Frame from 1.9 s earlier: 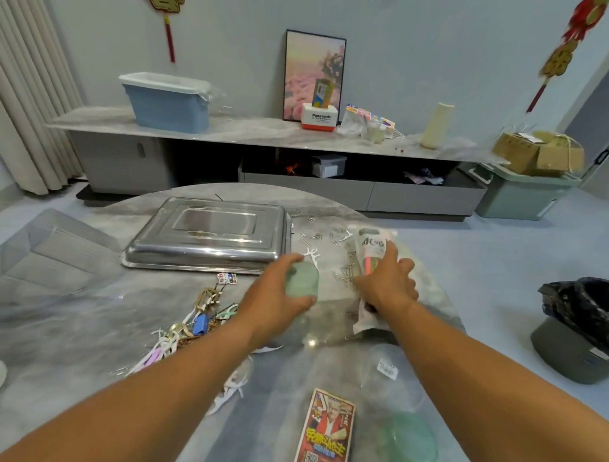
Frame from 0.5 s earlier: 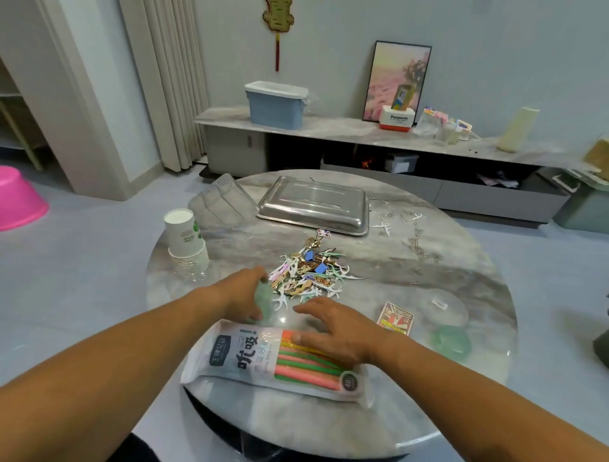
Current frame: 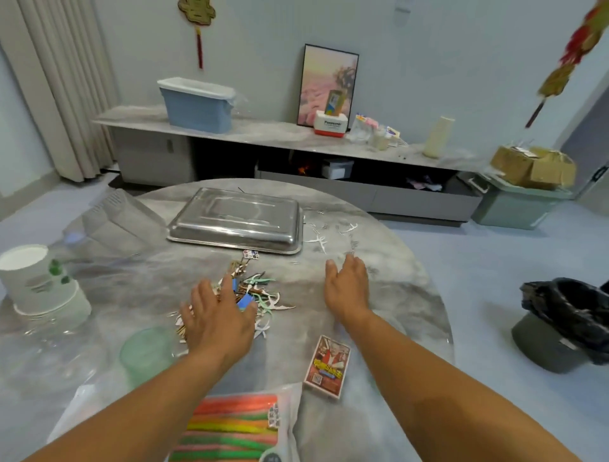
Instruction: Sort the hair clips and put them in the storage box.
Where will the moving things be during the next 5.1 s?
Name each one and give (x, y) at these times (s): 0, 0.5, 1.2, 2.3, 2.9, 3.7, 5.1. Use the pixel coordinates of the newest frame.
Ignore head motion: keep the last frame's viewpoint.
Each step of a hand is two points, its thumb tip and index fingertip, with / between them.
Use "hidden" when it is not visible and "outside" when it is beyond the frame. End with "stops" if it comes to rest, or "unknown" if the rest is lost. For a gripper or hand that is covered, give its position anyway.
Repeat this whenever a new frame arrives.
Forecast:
stainless steel tray: (238, 220) (238, 220) (238, 220) (250, 214) (261, 214) (233, 143) hidden
pile of hair clips and floss picks: (243, 300) (250, 293) (263, 286) (255, 277) stops
left hand: (250, 298)/(226, 271) (260, 274)/(240, 264) (257, 269)/(238, 259) (229, 236)/(251, 202) (209, 207)/(194, 216) (222, 141)/(221, 145) unknown
right hand: (332, 260)/(350, 253) (349, 255)/(344, 260) (312, 261)/(317, 259) (316, 232)/(306, 234) (313, 218)/(307, 218) (338, 193)/(339, 198) (235, 193)/(232, 189)

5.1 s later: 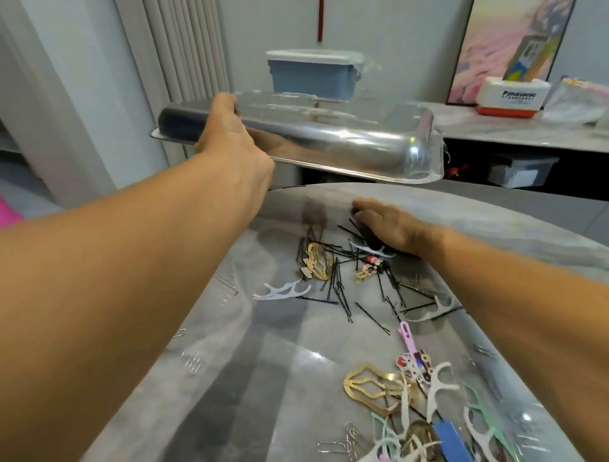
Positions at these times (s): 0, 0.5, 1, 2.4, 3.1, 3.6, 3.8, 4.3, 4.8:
stainless steel tray: hidden (304, 139) (352, 175) (448, 205) (482, 183) outside outside outside (598, 296)
pile of hair clips and floss picks: (423, 419) (423, 419) (423, 419) (423, 419) (423, 419) (423, 419) (423, 419) (423, 419) outside
right hand: (359, 210)/(353, 202) (332, 278)/(303, 264) (460, 270)/(432, 248) outside outside outside outside outside (553, 396)/(511, 419)

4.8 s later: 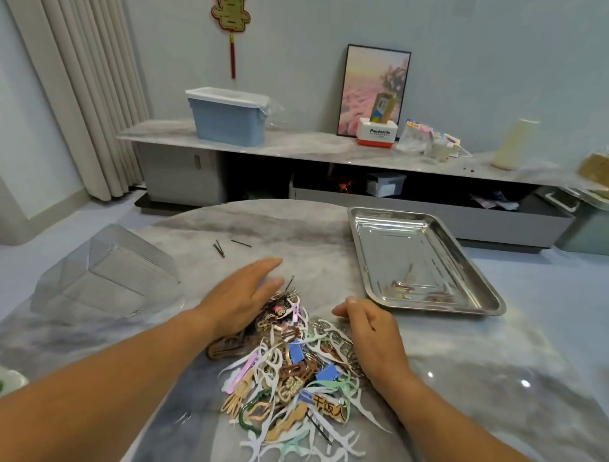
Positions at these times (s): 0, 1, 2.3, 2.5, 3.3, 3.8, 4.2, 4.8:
clear plastic storage box: (107, 273) (107, 273) (107, 273) (107, 273) (107, 273) (107, 273) (107, 273) (70, 264)
pile of hair clips and floss picks: (293, 376) (291, 372) (293, 379) (293, 379) (293, 379) (292, 392) (295, 401) (287, 410)
left hand: (280, 280)/(281, 256) (273, 352)/(273, 314) (245, 210)/(223, 193) (246, 205)/(222, 191) (269, 257)/(271, 240) (267, 324)/(272, 302) (250, 357)/(244, 331) (117, 266)/(117, 186)
right hand: (350, 299)/(334, 314) (316, 355)/(314, 322) (301, 234)/(301, 240) (299, 233)/(299, 223) (283, 253)/(279, 239) (285, 324)/(274, 300) (313, 335)/(302, 320) (278, 325)/(281, 298)

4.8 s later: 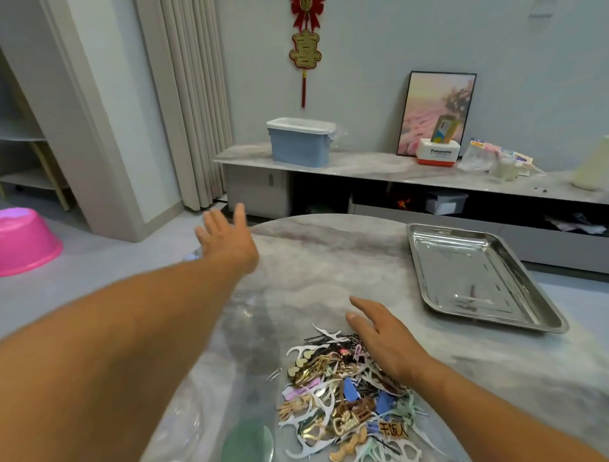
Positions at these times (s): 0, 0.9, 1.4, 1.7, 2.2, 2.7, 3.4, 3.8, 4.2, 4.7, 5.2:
clear plastic storage box: (202, 255) (341, 244) (376, 276) (382, 275) (382, 275) (382, 275) (382, 275) (382, 275) (382, 275) (391, 276) (387, 280)
stack of white paper cups: (154, 330) (154, 330) (154, 330) (154, 330) (154, 330) (154, 330) (158, 315) (185, 301) (322, 240) (464, 257) (452, 272)
pile of hair clips and floss picks: (347, 400) (347, 400) (347, 400) (347, 400) (357, 415) stops
left hand: (233, 259)/(236, 202) (339, 255)/(323, 202) (281, 271)/(260, 259) (311, 286)/(301, 268) (357, 366)/(349, 333) (309, 338)/(316, 295) (178, 340)/(101, 292) (206, 318)/(187, 300) (341, 266)/(337, 247) (389, 267)/(385, 243) (370, 275)/(372, 258)
right hand: (349, 313)/(349, 294) (339, 274)/(375, 212) (367, 277)/(403, 236) (360, 275)/(376, 242) (366, 347)/(355, 332) (318, 350)/(315, 328) (191, 363)/(208, 315) (208, 347)/(232, 294) (312, 280)/(325, 237) (442, 257)/(474, 246) (430, 286)/(461, 274)

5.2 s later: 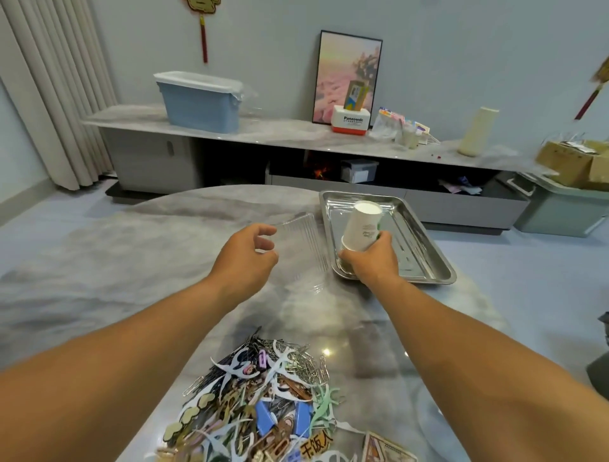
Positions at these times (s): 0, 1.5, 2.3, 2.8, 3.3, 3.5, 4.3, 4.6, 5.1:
pack of colorful straws: hidden outside (366, 184) (413, 203) (398, 240) (392, 254) (402, 297) stops
stainless steel tray: (388, 236) (388, 236) (388, 236) (389, 238) (376, 249) (367, 260) (382, 293) stops
clear plastic storage box: (297, 252) (282, 249) stops
stack of white paper cups: (361, 236) (367, 322) stops
red playing card box: (388, 450) (388, 450) (388, 450) (388, 450) (388, 450) (388, 450) (388, 450) outside (441, 268)
left hand: (274, 248)/(275, 229) (93, 443)/(135, 374) (262, 300)/(264, 272) (357, 302)/(371, 285) (351, 306)/(368, 285) (339, 314)/(362, 305) (263, 384)/(290, 338) (246, 416)/(258, 358) (229, 389)/(230, 332)
right hand: (340, 254)/(368, 238) outside (368, 213)/(401, 169) (406, 206)/(424, 196) (388, 237)/(406, 225) (383, 253)/(394, 239) (371, 391)/(374, 382) outside/(342, 422) (447, 334)/(440, 251)

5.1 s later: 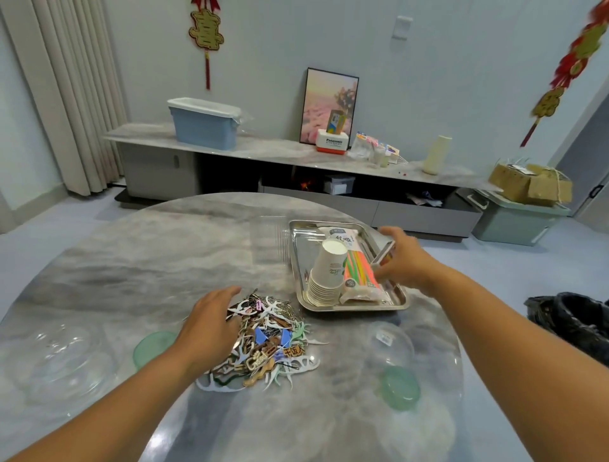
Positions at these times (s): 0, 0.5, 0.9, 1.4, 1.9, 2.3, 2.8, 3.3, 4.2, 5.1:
small green plastic cup: (154, 351) (154, 351) (154, 351) (154, 351) (172, 315) (185, 290) (185, 272) (171, 283) stops
red playing card box: (380, 245) (336, 206) (319, 260) (315, 264) (310, 269) stops
pile of hair clips and floss picks: (264, 343) (264, 343) (264, 343) (264, 343) (255, 346) (229, 354) (234, 360) (247, 358) (238, 411) (236, 415)
left hand: (238, 314)/(238, 282) (244, 297)/(244, 270) (245, 294)/(244, 271) (227, 310)/(235, 278) (182, 359)/(197, 312) (197, 293)/(174, 260) (189, 276)/(188, 250) (209, 324)/(197, 300) (233, 355)/(236, 321) (239, 343)/(250, 315)
right hand: (377, 282)/(376, 232) (327, 228)/(328, 187) (313, 269)/(302, 256) (259, 238)/(256, 244) (248, 303)/(256, 288) (234, 322)/(238, 304) (226, 314)/(223, 297) (292, 318)/(289, 308) (263, 345)/(267, 327) (256, 336)/(248, 321)

